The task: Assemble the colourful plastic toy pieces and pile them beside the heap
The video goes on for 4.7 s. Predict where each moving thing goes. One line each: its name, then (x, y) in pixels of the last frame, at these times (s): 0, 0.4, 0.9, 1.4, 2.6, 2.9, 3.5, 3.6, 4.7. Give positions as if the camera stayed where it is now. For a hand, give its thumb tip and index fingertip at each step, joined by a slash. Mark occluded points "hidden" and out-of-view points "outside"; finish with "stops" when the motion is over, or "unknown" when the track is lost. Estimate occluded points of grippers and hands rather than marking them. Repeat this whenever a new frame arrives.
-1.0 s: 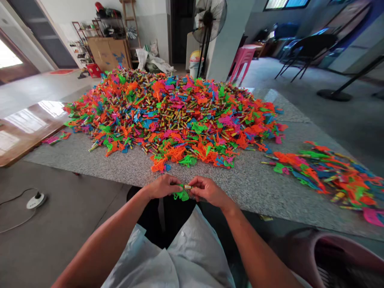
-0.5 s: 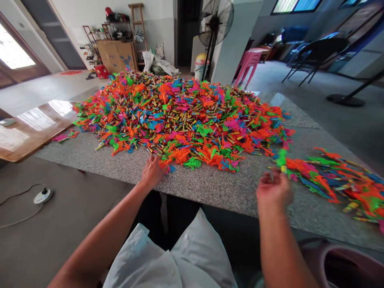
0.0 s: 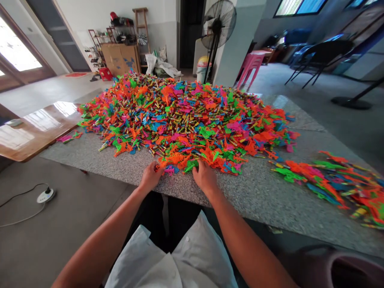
orange plastic toy figure: (161, 166) (156, 166) (169, 174) (170, 173) (179, 172) (226, 164) hidden hidden hidden
blue plastic tube with foil band: hidden (190, 165) (189, 166) (183, 173) (186, 183) (232, 174) hidden hidden hidden
orange plastic toy figure: hidden hidden hidden hidden hidden hidden (179, 174) (176, 172) (188, 174)
green plastic toy figure: (190, 166) (174, 181) stops
left hand: (164, 167)/(160, 169) (158, 162)/(155, 166) (172, 170)/(171, 172) (175, 169)/(171, 169) (183, 173)/(178, 173) (185, 178)/(181, 176) (176, 181)/(171, 179) (173, 178)/(170, 173) (188, 176)/(186, 177)
right hand: (195, 168)/(197, 162) (188, 174)/(185, 171) (187, 173)/(186, 173) (184, 177)/(183, 173) (187, 187)/(183, 191) (235, 175)/(233, 177) (193, 171)/(190, 172) (187, 167)/(187, 166) (192, 171)/(190, 171)

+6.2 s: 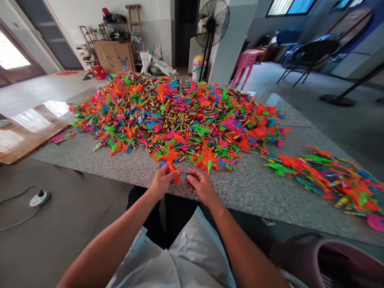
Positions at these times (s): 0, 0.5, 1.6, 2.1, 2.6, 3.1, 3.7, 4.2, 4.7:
orange plastic toy figure: (175, 173) (229, 160) hidden hidden hidden hidden hidden hidden hidden
blue plastic tube with foil band: (185, 175) (237, 167) hidden hidden hidden hidden hidden hidden hidden
green plastic toy figure: hidden (168, 177) (171, 179) (172, 184) (172, 188) (173, 190) (171, 192) (181, 193) (291, 151)
pink plastic tube with foil band: hidden hidden (181, 163) (179, 173) (178, 178) (180, 180) (181, 184) (191, 189) hidden
left hand: (180, 171)/(176, 171) (166, 167)/(165, 167) (168, 182)/(168, 175) (172, 178)/(173, 179) (174, 182)/(176, 182) (176, 184)/(177, 184) (176, 187)/(176, 187) (177, 181)/(175, 183) (173, 171)/(167, 164)
right hand: (188, 176)/(186, 174) (239, 165)/(239, 166) (181, 166)/(181, 165) (181, 175)/(178, 174) (181, 178)/(176, 177) (183, 179)/(183, 184) (183, 183)/(186, 191) (191, 187)/(197, 197) (210, 164)/(208, 163)

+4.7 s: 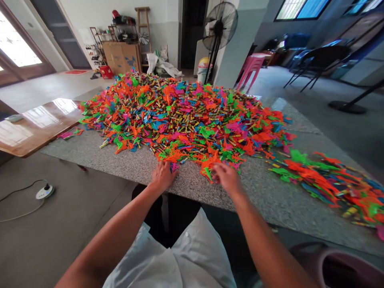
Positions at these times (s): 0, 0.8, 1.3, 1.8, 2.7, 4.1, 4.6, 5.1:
blue plastic toy figure: hidden (165, 170) (175, 169) (182, 183) (187, 197) hidden hidden hidden
blue plastic tube with foil band: hidden hidden (184, 173) (183, 174) (190, 191) hidden hidden hidden
pink plastic toy figure: (175, 166) (170, 171) (174, 172) (177, 186) (181, 196) hidden hidden hidden
left hand: (176, 171)/(171, 164) (174, 176)/(172, 171) (177, 172)/(175, 175) (181, 182)/(181, 185) (187, 192)/(184, 195) (187, 175)/(183, 173) (184, 170)/(180, 170) (188, 173)/(186, 171)
right hand: (214, 165)/(212, 164) (185, 164)/(185, 161) (185, 174)/(184, 174) (185, 173)/(182, 172) (193, 191)/(188, 189) (203, 160)/(202, 162) (232, 163)/(231, 161) (219, 165)/(220, 165)

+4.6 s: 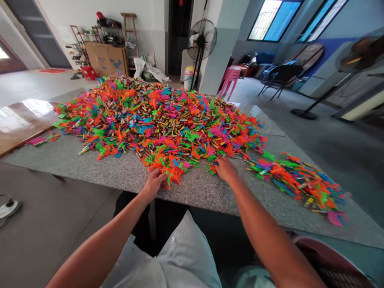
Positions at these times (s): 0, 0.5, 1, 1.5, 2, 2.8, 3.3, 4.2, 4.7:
orange plastic toy figure: hidden (172, 175) (177, 187) (175, 190) (176, 192) (187, 195) hidden hidden hidden
blue plastic tube with foil band: hidden (202, 167) (177, 178) (177, 182) (175, 182) (188, 187) hidden hidden hidden
green plastic toy figure: hidden (169, 179) (171, 193) (168, 195) (167, 196) (179, 196) hidden hidden hidden
tangled green and orange toy figures: hidden hidden (213, 170) (213, 170) (213, 170) (213, 170) (212, 168) (194, 177) hidden
left hand: (170, 174)/(166, 174) (173, 177)/(171, 174) (176, 187)/(175, 192) (173, 188)/(173, 191) (173, 190)/(172, 195) (181, 188)/(180, 192) (181, 182)/(180, 180) (185, 183)/(184, 181) (169, 176)/(167, 175)
right hand: (215, 165)/(214, 162) (202, 167)/(203, 167) (180, 176)/(179, 176) (178, 183)/(176, 180) (178, 183)/(175, 180) (191, 187)/(188, 185) (219, 171)/(221, 167) (189, 183)/(189, 183) (196, 162)/(194, 161)

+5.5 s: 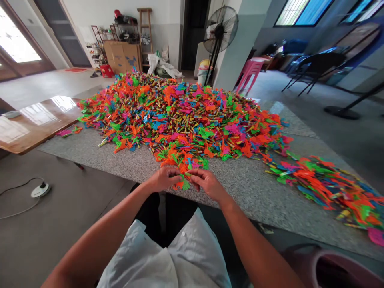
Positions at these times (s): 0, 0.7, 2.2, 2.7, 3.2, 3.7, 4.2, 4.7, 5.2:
pink plastic toy figure: hidden hidden (177, 161) (175, 161) (177, 160) (179, 161) (181, 166) (294, 169) hidden
left hand: (182, 178)/(181, 181) (183, 181)/(182, 184) (180, 163)/(175, 162) (181, 163)/(177, 163) (183, 163)/(178, 164) (184, 164)/(179, 165) (188, 166)/(183, 169) (192, 170)/(184, 160) (178, 159)/(172, 162)
right hand: (190, 177)/(186, 174) (193, 183)/(188, 179) (202, 160)/(201, 159) (188, 173)/(188, 173) (186, 175)/(185, 176) (188, 175)/(188, 175) (190, 180)/(189, 178) (229, 159)/(228, 159) (195, 156)/(196, 156)

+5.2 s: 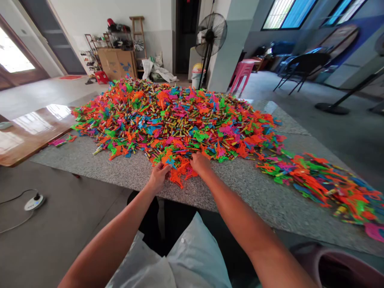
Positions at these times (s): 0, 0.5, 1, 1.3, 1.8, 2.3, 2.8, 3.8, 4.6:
blue plastic toy figure: hidden (179, 175) (177, 186) (176, 187) (177, 196) (276, 158) hidden hidden hidden
blue plastic tube with foil band: hidden (187, 163) (185, 174) (184, 176) (189, 189) (280, 167) hidden hidden hidden
orange plastic toy figure: hidden hidden hidden hidden hidden hidden hidden (175, 183) (183, 179)
left hand: (173, 164)/(168, 167) (181, 174)/(179, 176) (181, 182)/(181, 186) (181, 182)/(177, 187) (184, 190)/(181, 194) (181, 173)/(177, 166) (179, 171)/(180, 167) (179, 171)/(178, 165) (185, 173)/(183, 172)
right hand: (192, 159)/(192, 159) (190, 169)/(189, 165) (191, 174)/(186, 172) (190, 178)/(186, 175) (195, 192)/(190, 188) (274, 172)/(275, 170) (196, 158)/(195, 156) (198, 176)/(200, 175) (197, 173)/(197, 172)

